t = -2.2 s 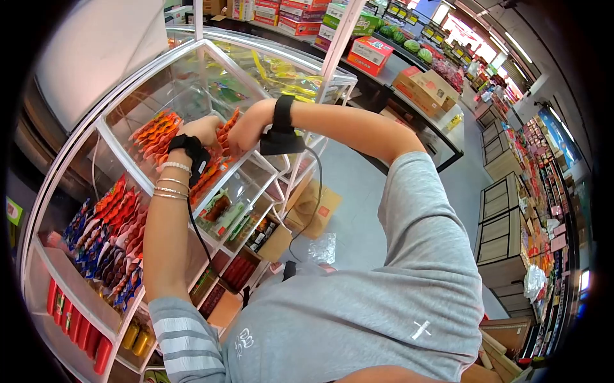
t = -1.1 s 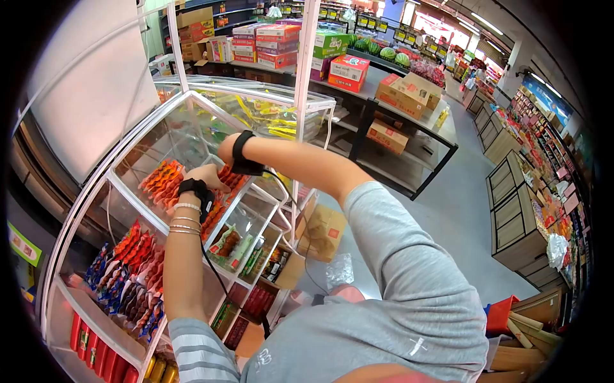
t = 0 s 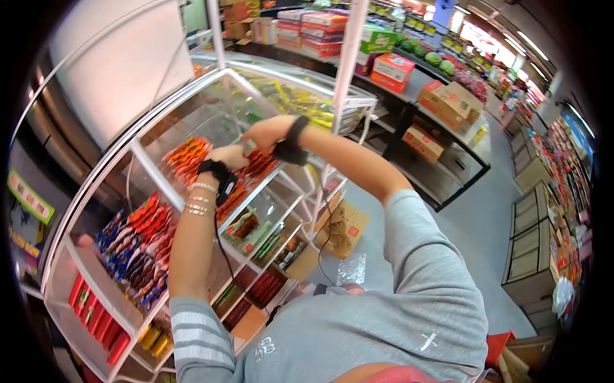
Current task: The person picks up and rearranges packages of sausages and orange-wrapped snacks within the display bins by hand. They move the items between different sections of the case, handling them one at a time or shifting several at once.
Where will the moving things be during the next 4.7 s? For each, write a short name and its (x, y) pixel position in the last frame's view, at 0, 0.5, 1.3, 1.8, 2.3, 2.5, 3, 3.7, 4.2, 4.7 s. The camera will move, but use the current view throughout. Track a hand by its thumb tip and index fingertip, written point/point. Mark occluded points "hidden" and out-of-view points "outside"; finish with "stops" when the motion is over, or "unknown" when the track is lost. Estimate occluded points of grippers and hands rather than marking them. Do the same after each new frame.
left hand: (246, 159)/(243, 160) (180, 121)/(170, 139) (224, 297)/(223, 294) (272, 365)/(270, 363) outside outside outside outside outside outside
right hand: (262, 143)/(247, 139) (336, 193)/(332, 196) (263, 232)/(260, 230) (275, 297)/(272, 294) (334, 343)/(334, 339) (376, 341)/(376, 337) (364, 342)/(365, 339) (333, 339)/(330, 335) (304, 331)/(307, 327) (260, 320)/(261, 316)

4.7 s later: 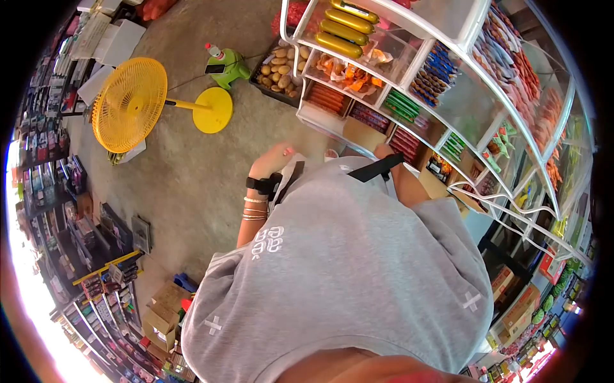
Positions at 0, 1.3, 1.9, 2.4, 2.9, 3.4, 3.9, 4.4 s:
left hand: (292, 148)/(292, 147) (242, 98)/(242, 100) (274, 111)/(274, 115) (289, 136)/(290, 141) (315, 150)/(312, 150) (321, 159)/(319, 160) (271, 136)/(266, 136) (297, 132)/(292, 134)
right hand: (375, 149)/(378, 149) (346, 114)/(349, 116) (341, 200)/(344, 202) (327, 249)/(325, 253) (300, 257)/(299, 259) (308, 251)/(309, 251) (299, 252)/(300, 254) (298, 256)/(298, 257)

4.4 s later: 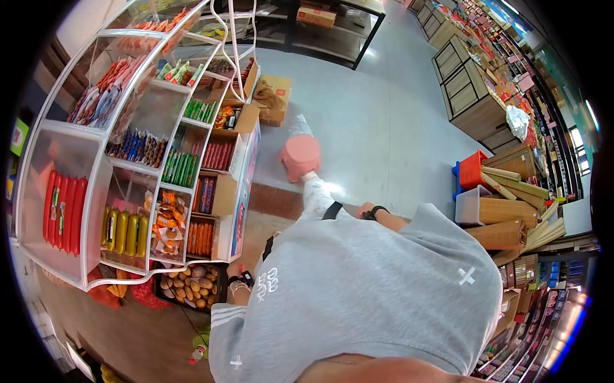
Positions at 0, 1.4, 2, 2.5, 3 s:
left hand: (240, 257)/(243, 260) (312, 292)/(317, 291) (305, 325)/(305, 321) (310, 321)/(313, 318) (310, 324)/(313, 322)
right hand: (357, 213)/(359, 213) (396, 196)/(397, 195) (332, 196)/(331, 196) (323, 208)/(323, 207) (319, 208)/(321, 210)

